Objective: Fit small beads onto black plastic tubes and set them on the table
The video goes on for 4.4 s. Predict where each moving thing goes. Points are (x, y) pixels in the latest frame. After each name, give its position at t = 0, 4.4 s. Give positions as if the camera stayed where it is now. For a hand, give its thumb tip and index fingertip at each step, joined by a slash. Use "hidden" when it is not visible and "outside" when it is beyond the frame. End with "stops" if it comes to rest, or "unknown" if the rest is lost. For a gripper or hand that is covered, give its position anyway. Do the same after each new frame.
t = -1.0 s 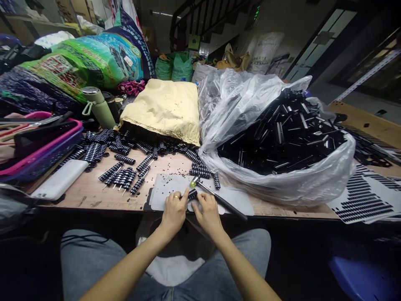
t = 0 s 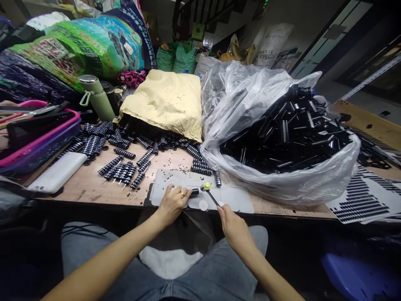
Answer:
small hammer with yellow-green head: (217, 202) (225, 196)

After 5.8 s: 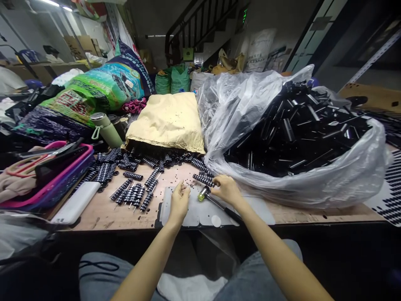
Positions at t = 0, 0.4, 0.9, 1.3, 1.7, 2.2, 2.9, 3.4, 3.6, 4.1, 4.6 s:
small hammer with yellow-green head: (222, 208) (222, 208) (222, 208) (222, 208) (222, 208) (222, 208) (222, 208) (222, 208) (222, 208) (222, 208) (222, 199)
black beaded roller: (204, 181) (199, 182) (199, 182) (190, 197) (185, 202) (192, 205) (201, 196) (187, 204) (185, 211) (184, 217) (192, 207)
glossy black plastic tube: hidden hidden (239, 154) (200, 206) (195, 227) (215, 215) (215, 215) (208, 213) (195, 212) (189, 213) (196, 204)
left hand: (189, 185)/(183, 179) (190, 181)/(185, 171) (187, 185)/(192, 183) (192, 198)/(192, 199) (200, 217)/(197, 221) (181, 201)/(186, 192) (208, 198)/(209, 193) (190, 186)/(194, 183) (187, 190)/(193, 191) (188, 190)/(193, 198) (189, 211)/(197, 202)
right hand: (213, 185)/(212, 185) (226, 172)/(225, 172) (241, 162)/(241, 163) (207, 205)/(202, 203) (196, 253)/(192, 208) (209, 229)/(211, 200) (210, 228)/(209, 200) (204, 235)/(209, 193) (190, 243)/(195, 189) (183, 240)/(186, 193) (212, 211)/(216, 199)

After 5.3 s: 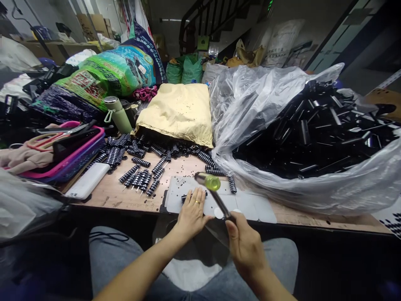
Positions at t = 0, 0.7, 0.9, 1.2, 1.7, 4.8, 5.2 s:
small hammer with yellow-green head: (224, 209) (229, 204) (235, 206) (235, 206) (235, 206) (235, 206) (227, 198)
black beaded roller: (232, 185) (233, 182) (230, 179) (224, 174) (186, 176) hidden (200, 197)
glossy black plastic tube: hidden hidden hidden hidden (194, 180) (198, 194) (204, 194)
left hand: (209, 214)/(205, 193) (233, 184)/(229, 181) (237, 177)/(233, 173) (225, 178)/(224, 171) (198, 178)/(195, 179) (196, 186)/(200, 186) (197, 199)/(203, 192)
right hand: (225, 222)/(221, 221) (231, 205)/(231, 203) (249, 183)/(246, 183) (253, 150)/(253, 156) (205, 172)/(202, 177) (195, 202)/(198, 179) (224, 200)/(228, 195)

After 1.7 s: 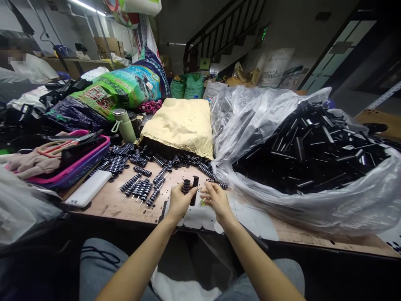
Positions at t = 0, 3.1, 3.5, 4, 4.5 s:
small hammer with yellow-green head: (236, 220) (236, 220) (226, 211) (228, 215) (208, 210)
black beaded roller: (186, 186) hidden (200, 208) (199, 208) hidden
glossy black plastic tube: (194, 191) (197, 205) (203, 205) (203, 206) hidden
left hand: (199, 188)/(195, 190) (196, 197)/(199, 197) (196, 210)/(202, 204) (198, 213)/(203, 203) (201, 213)/(206, 202)
right hand: (206, 183)/(202, 187) (195, 214)/(198, 190) (224, 212)/(227, 208) (231, 223)/(233, 234) (213, 218)/(215, 229)

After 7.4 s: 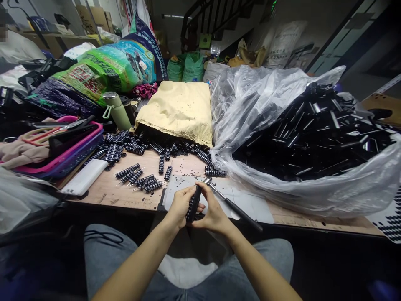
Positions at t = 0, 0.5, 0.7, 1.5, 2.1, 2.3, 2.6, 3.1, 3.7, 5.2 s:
small hammer with yellow-green head: (230, 203) (222, 194) (228, 197) (199, 201) (214, 187) (221, 189) (221, 195) (227, 200) stops
black beaded roller: (191, 207) (196, 194) (194, 194) (181, 197) hidden hidden hidden hidden hidden hidden
glossy black plastic tube: (196, 201) (199, 192) (198, 192) (183, 195) hidden hidden hidden hidden hidden hidden
black beaded roller: hidden hidden hidden hidden hidden hidden (134, 165) (156, 160) (194, 181) (191, 205)
glossy black plastic tube: hidden hidden hidden hidden hidden hidden hidden (238, 154) (203, 181) (194, 197)
left hand: (196, 187)/(199, 188) (195, 199)/(200, 190) (190, 197)/(197, 190) (204, 207)/(204, 191) (202, 206)/(206, 197) (154, 172)/(155, 167) (138, 165)/(136, 164) (163, 158)/(164, 160) (207, 183)/(200, 188) (197, 185)/(200, 187)
right hand: (193, 221)/(199, 184) (212, 199)/(216, 190) (228, 199)/(230, 204) (200, 206)/(200, 212) (214, 192)/(218, 200) (221, 193)/(227, 200) (221, 184)/(226, 189) (241, 155)/(241, 155) (208, 187)/(214, 167) (192, 215)/(195, 182)

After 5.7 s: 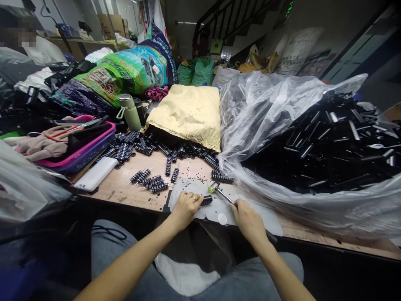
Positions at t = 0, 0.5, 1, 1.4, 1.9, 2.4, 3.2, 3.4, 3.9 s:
small hammer with yellow-green head: (231, 202) (234, 205) (223, 198) (229, 205) (226, 206) (226, 206) (227, 205) (236, 205) (236, 205)
black beaded roller: (202, 202) (190, 203) hidden hidden hidden hidden hidden hidden hidden
glossy black plastic tube: (206, 200) (192, 200) hidden hidden hidden hidden hidden hidden hidden
black beaded roller: hidden hidden hidden hidden hidden hidden (181, 162) (201, 188) (186, 190)
left hand: (198, 204)/(205, 197) (213, 216)/(210, 198) (203, 202)/(204, 196) (133, 144)/(119, 144) (156, 145)/(149, 144) (117, 159)/(114, 153) (175, 165)/(179, 165) (194, 189)/(198, 188) (192, 192)/(191, 188)
right hand: (231, 205)/(234, 209) (230, 213)/(228, 226) (224, 204)/(227, 214) (231, 207)/(236, 217) (225, 209)/(234, 217) (225, 210)/(233, 216) (226, 206)/(234, 211) (244, 181)/(248, 185) (254, 171)/(255, 177)

